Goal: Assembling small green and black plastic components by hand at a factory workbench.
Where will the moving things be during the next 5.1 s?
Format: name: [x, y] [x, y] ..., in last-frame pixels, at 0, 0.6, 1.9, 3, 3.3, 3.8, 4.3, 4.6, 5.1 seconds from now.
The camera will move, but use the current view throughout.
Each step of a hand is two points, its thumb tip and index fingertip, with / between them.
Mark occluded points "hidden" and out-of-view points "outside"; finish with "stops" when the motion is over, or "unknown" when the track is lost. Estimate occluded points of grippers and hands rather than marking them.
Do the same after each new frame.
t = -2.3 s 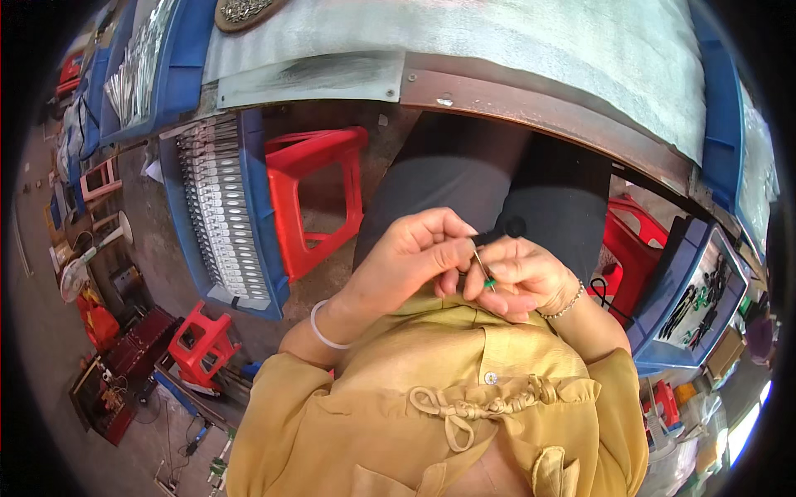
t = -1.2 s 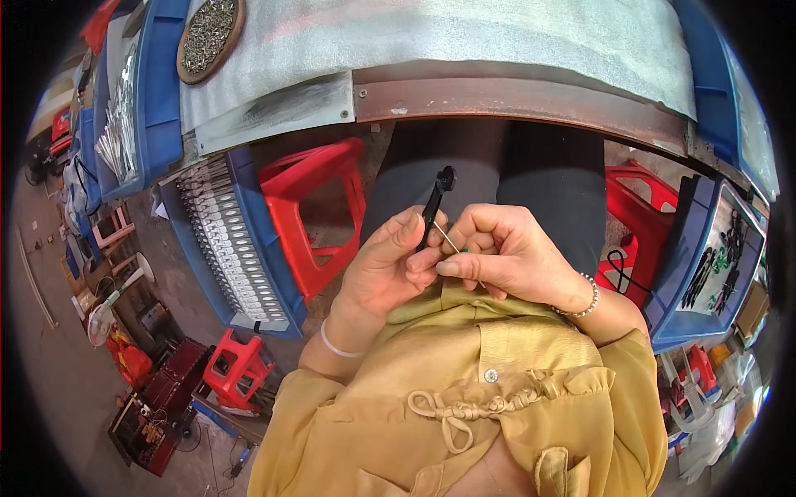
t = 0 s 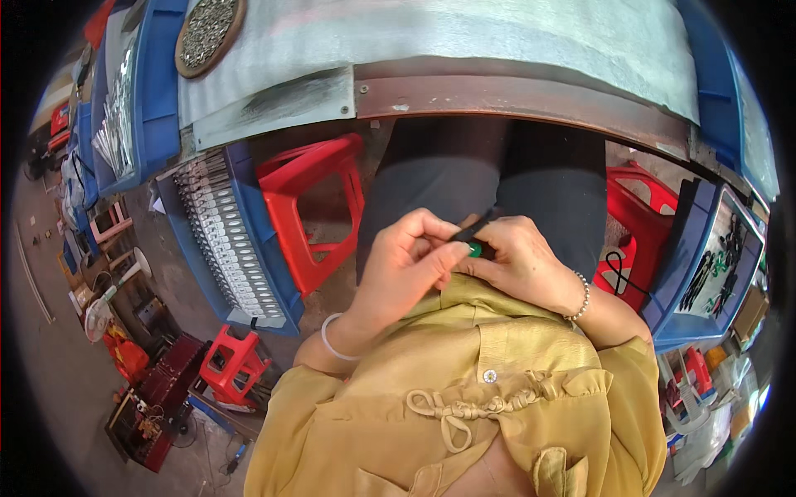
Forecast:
metal threaded rod with green wheel: [474, 250] hidden hidden [502, 247] [521, 254] [510, 257] [470, 275] [467, 277] [478, 264]
black plastic compass leg: [465, 232] [484, 246] [499, 241] [490, 219] [509, 224] [495, 227] [434, 242] [426, 246] [433, 267]
black plastic compass leg: hidden hidden hidden hidden [723, 243] [760, 296] [512, 261] [495, 263] [530, 234]
left hand: [460, 248]/[456, 240] [479, 258]/[473, 242] [494, 264]/[495, 242] [503, 232]/[505, 227] [519, 239]/[524, 236] [507, 242]/[520, 238] [460, 262]/[479, 258] [452, 268]/[478, 260] [478, 279]/[483, 255]
right hand: [462, 267]/[459, 246] [470, 257]/[473, 237] [476, 260]/[462, 249] [719, 287]/[722, 273] [723, 259]/[726, 250] [764, 297]/[764, 289] [554, 275]/[552, 254] [504, 283]/[492, 248] [545, 239]/[516, 232]

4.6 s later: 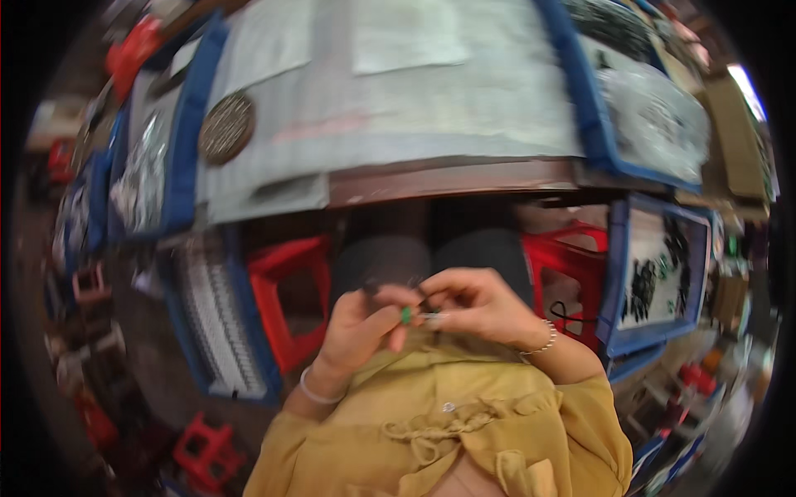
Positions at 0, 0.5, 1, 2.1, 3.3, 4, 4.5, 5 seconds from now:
metal threaded rod with green wheel: [407, 316] [410, 300] [432, 298] [392, 311] [363, 291] [425, 275] [427, 282] [446, 304]
black plastic compass leg: [373, 296] [379, 308] [420, 333] [362, 320] [339, 278] [408, 240] [415, 251] [442, 267]
black plastic compass leg: [425, 302] [445, 274] [460, 272] [426, 294] [378, 284] [437, 298] [445, 311] [454, 342]
left hand: [395, 311]/[412, 301] [410, 309]/[413, 294] [428, 319]/[432, 296] [396, 315]/[402, 300] [352, 289]/[369, 270] [438, 322]/[413, 263] [428, 326]/[405, 301] [430, 349]/[411, 331]
right hand: [435, 315]/[422, 292] [455, 273]/[436, 276] [464, 283]/[446, 278] [432, 277]/[402, 286] [375, 317]/[390, 301] [425, 237]/[423, 232] [454, 267]/[429, 243] [490, 383]/[457, 251]

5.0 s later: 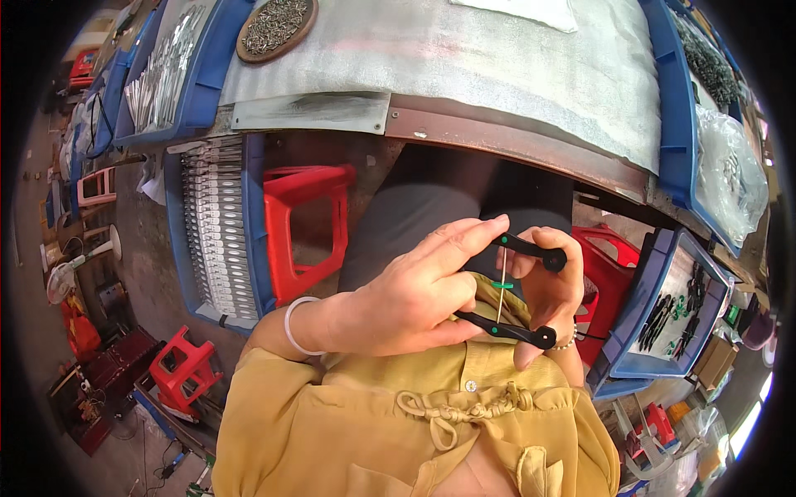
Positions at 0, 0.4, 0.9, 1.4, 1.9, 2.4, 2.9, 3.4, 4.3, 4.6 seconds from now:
metal threaded rod with green wheel: [502, 285] [500, 288] [496, 288] [494, 285] [490, 283] [502, 273] [461, 208] [461, 222] [452, 243] [450, 260]
black plastic compass leg: [510, 242] [509, 250] [502, 252] [498, 264] [493, 270] [492, 271] [451, 206] [451, 221] [429, 243] [429, 252]
black plastic compass leg: [499, 329] [495, 327] [494, 322] [494, 305] [493, 296] [505, 281] [472, 210] [473, 222] [475, 240] [473, 264]
left hand: [467, 327]/[455, 304] [464, 334]/[454, 308] [460, 328]/[459, 302] [464, 316]/[467, 294] [466, 307]/[466, 287] [472, 296]/[476, 247] [456, 239]/[450, 215] [456, 258]/[455, 232] [433, 279]/[438, 258] [424, 286]/[433, 266]
right hand: [519, 382]/[533, 231] [508, 374]/[534, 245] [505, 367]/[528, 254] [507, 339]/[524, 268] [505, 319]/[520, 274] [537, 267]/[517, 239] [462, 266]/[467, 268] [462, 265]/[475, 276] [484, 280]/[506, 291] [478, 286]/[489, 235]

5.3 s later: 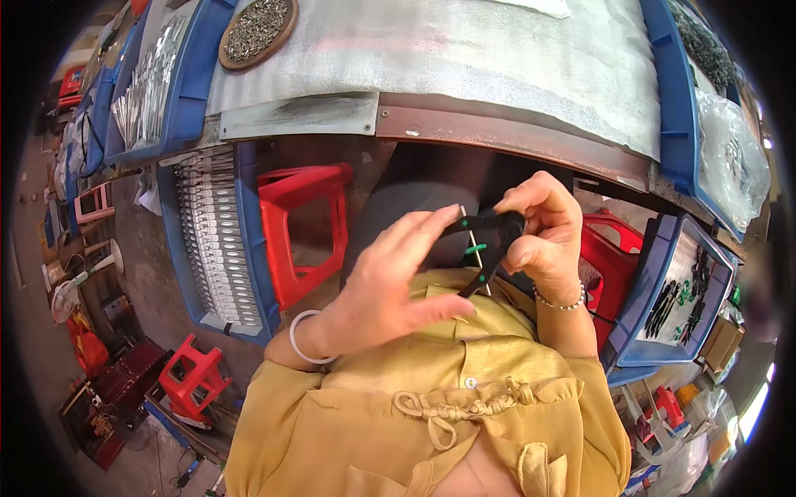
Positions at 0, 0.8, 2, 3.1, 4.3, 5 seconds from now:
metal threaded rod with green wheel: [475, 250] [471, 256] [438, 216] [430, 245] [449, 260] [458, 253]
black plastic compass leg: [469, 224] [466, 248] [424, 218] [404, 246] [429, 248] [433, 246]
black plastic compass leg: [485, 273] [477, 267] [451, 214] [457, 241] [465, 273] [481, 260]
left hand: [462, 295]/[459, 219] [454, 278]/[453, 239] [435, 246]/[436, 228] [401, 278]/[407, 261] [422, 279]/[436, 264] [424, 280]/[441, 257]
right hand: [500, 260]/[503, 216] [497, 276]/[502, 223] [452, 263]/[474, 268] [466, 290]/[490, 289] [452, 301]/[459, 185] [471, 240]/[453, 197]

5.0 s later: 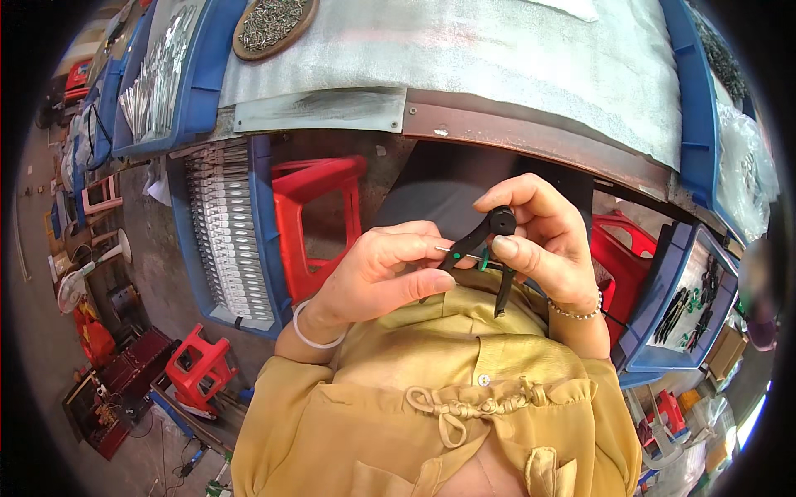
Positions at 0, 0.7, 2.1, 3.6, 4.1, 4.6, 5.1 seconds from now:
metal threaded rod with green wheel: [484, 258] [464, 226] [465, 253] [472, 251] [472, 245] [494, 249] [506, 247]
black plastic compass leg: [459, 251] [462, 209] [457, 250] [463, 249] [467, 250] [485, 246] [498, 244]
black plastic compass leg: [509, 267] [471, 245] [471, 260] [478, 258] [475, 253] [503, 254] [513, 251]
left hand: [448, 284]/[465, 261] [454, 257]/[438, 183] [446, 249]/[472, 256] [446, 249]/[485, 267] [445, 249]/[490, 268] [470, 253]/[505, 267] [483, 249]/[510, 264]
right hand: [501, 247]/[482, 202] [490, 225]/[500, 207] [489, 220]/[484, 202] [485, 212]/[494, 230] [504, 205]/[489, 214] [503, 204]/[512, 224] [522, 205]/[524, 223]

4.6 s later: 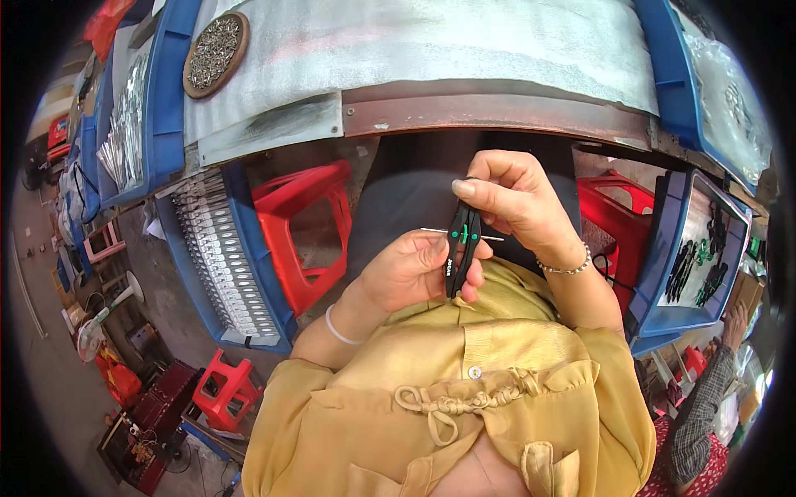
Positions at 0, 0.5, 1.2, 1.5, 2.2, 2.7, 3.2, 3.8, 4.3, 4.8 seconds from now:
metal threaded rod with green wheel: [464, 234] [475, 230] [477, 220] [471, 217] [473, 217] [494, 232] [495, 221] [546, 227] [559, 233] [569, 236]
black plastic compass leg: [454, 232] [465, 228] [471, 216] [468, 212] [469, 212] [487, 229] [488, 218] [541, 220] [553, 228] [564, 236]
black plastic compass leg: [474, 237] [483, 233] [486, 212] [482, 208] [482, 207] [504, 235] [505, 225] [552, 231] [565, 239] [577, 238]
left hand: [439, 242]/[482, 250] [450, 236]/[486, 246] [469, 232]/[474, 222] [468, 227]/[462, 223] [468, 227]/[463, 226] [488, 253]/[496, 255] [484, 230]/[496, 235] [527, 224]/[541, 237] [536, 229]/[550, 253] [564, 263]/[567, 261]
right hand: [462, 187]/[479, 205] [481, 184]/[490, 202] [491, 216]/[479, 205] [485, 218]/[474, 204] [483, 211]/[469, 198] [518, 185]/[503, 180] [524, 180]/[511, 172] [583, 186]/[569, 175] [593, 195]/[579, 189] [582, 193]/[570, 190]

